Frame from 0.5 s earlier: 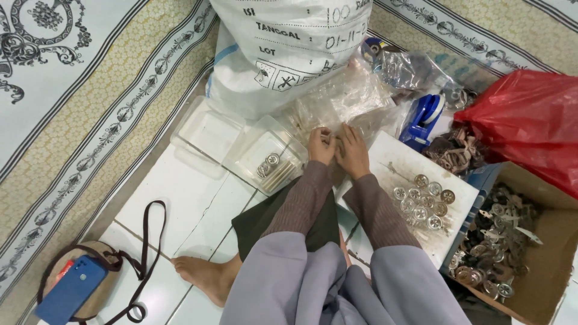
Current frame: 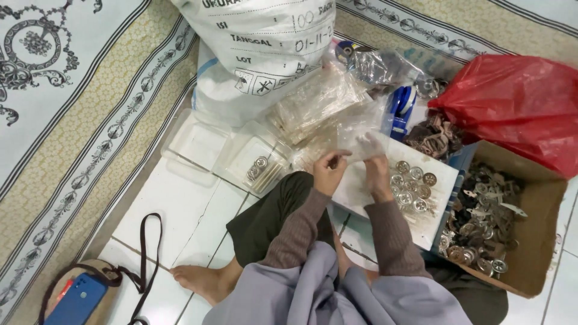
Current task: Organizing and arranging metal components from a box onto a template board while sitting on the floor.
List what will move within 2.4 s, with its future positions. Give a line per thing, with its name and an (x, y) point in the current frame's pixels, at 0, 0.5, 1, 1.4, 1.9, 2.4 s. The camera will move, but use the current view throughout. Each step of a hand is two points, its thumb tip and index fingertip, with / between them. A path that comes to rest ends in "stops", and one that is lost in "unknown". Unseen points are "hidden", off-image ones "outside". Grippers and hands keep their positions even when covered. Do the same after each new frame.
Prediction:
small clear plastic bag: (363, 134) (392, 180) (400, 193) (419, 195) (447, 198) (424, 263)
left hand: (344, 161)/(349, 155) (368, 162)/(373, 157) (361, 166)/(361, 161) (415, 209)/(418, 204) (439, 241)/(439, 226) (440, 238)/(443, 225)
right hand: (369, 155)/(372, 135) (404, 210)/(398, 208) (447, 206)/(442, 206) (424, 222)/(428, 214) (438, 230)/(437, 228) (442, 243)/(441, 224)

